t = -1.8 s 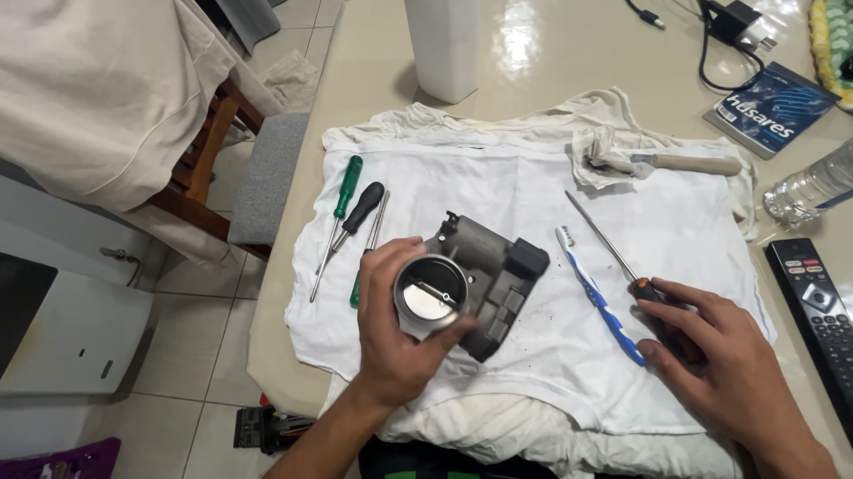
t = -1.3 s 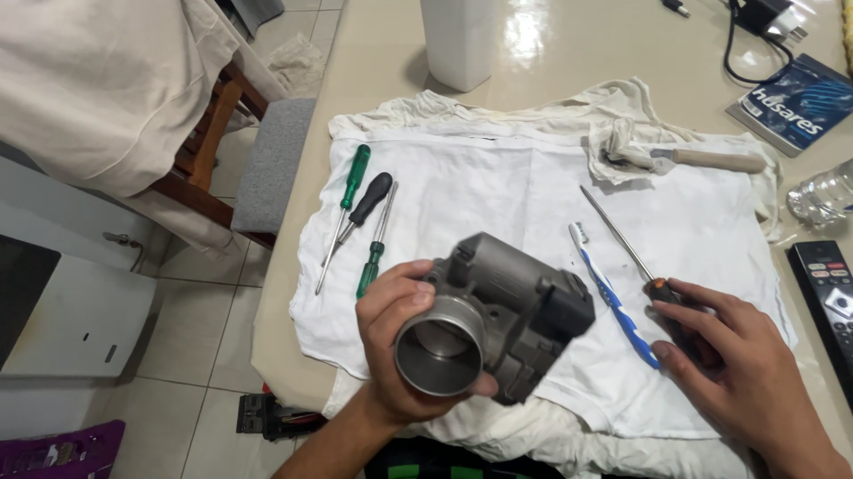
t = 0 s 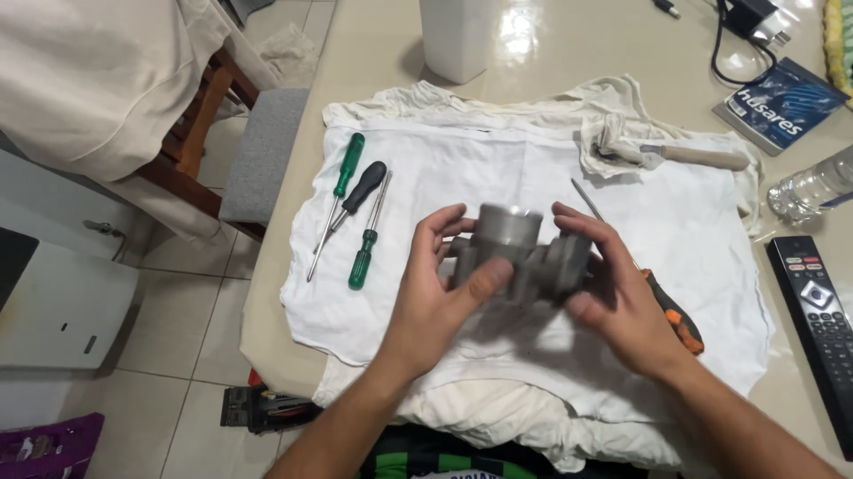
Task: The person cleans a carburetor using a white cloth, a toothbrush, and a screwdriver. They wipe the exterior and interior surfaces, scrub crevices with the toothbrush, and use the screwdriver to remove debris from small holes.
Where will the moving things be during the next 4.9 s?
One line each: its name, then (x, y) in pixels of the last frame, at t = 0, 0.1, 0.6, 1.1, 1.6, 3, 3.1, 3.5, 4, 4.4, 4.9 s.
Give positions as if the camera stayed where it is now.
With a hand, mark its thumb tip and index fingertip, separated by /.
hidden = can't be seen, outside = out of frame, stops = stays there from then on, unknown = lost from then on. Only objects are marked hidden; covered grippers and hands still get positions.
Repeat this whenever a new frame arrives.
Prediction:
metal carburetor (throttle body): (520, 258) (539, 247) (560, 265) (537, 263) (533, 269) (494, 264) (494, 263) (497, 264) (495, 279) (490, 276) (501, 269)
small crumpled white cloth: (614, 144) (614, 144) (614, 144) (614, 144) (614, 144) (582, 151) (553, 189) (527, 219) (482, 215) (486, 215) (511, 255)
left hand: (501, 273)/(469, 213) (516, 307)/(492, 229) (512, 296)/(510, 261) (472, 227)/(474, 219) (470, 235)/(472, 224) (497, 270)/(475, 219) (498, 268)/(475, 219) (497, 268)/(478, 221) (500, 283)/(480, 221) (511, 288)/(479, 226) (506, 331)/(483, 227)
right hand: (572, 305)/(561, 222) (610, 275)/(572, 218) (647, 253)/(548, 251) (589, 294)/(544, 293) (579, 294)/(549, 277) (591, 179)/(581, 156) (565, 216)/(552, 195) (538, 244)/(526, 223) (508, 249)/(486, 229) (503, 247)/(492, 228) (552, 284)/(528, 278)

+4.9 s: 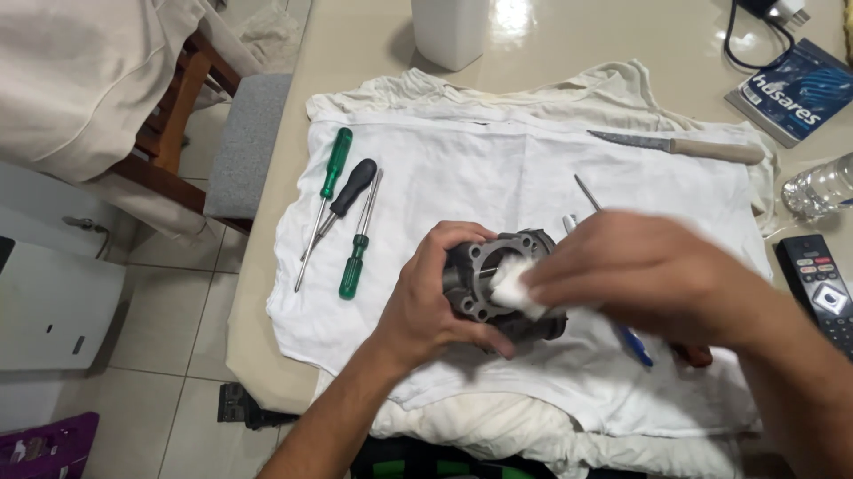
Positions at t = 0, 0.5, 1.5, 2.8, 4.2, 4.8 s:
small crumpled white cloth: (516, 286) (524, 323) (592, 251) (554, 289) (553, 283) (664, 170)
left hand: (507, 354)/(482, 237) (469, 325)/(479, 236) (481, 306)/(479, 236) (491, 297)/(491, 249) (487, 288)/(494, 243) (490, 325)/(513, 231)
right hand: (560, 311)/(533, 303) (550, 353)/(535, 340) (619, 278)/(593, 256) (581, 313)/(554, 314) (561, 319)/(542, 319) (679, 169)/(681, 137)

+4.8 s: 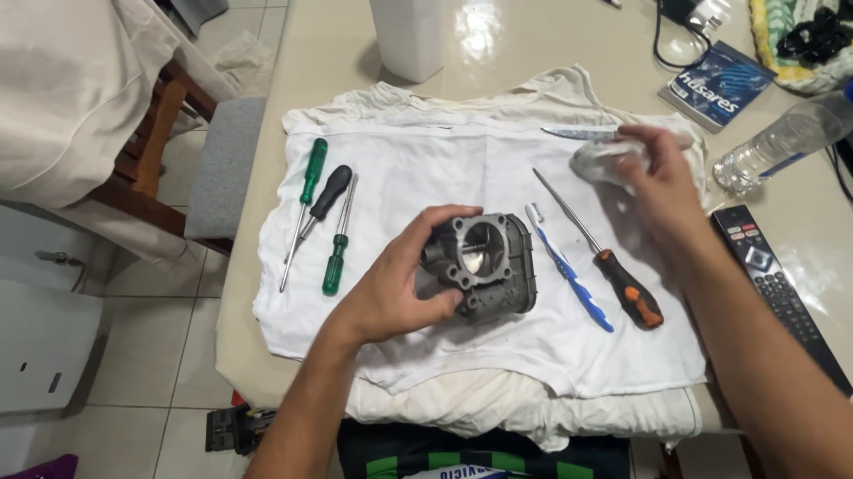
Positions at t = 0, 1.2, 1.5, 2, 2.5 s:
metal carburetor (throttle body): (482, 265) (452, 196) (452, 185) (455, 177) (455, 175)
left hand: (460, 299)/(474, 216) (472, 155)/(405, 169) (464, 142)/(418, 173) (462, 131)/(425, 167) (422, 108)/(415, 128)
right hand: (618, 159)/(618, 132) (608, 190)/(613, 149) stops

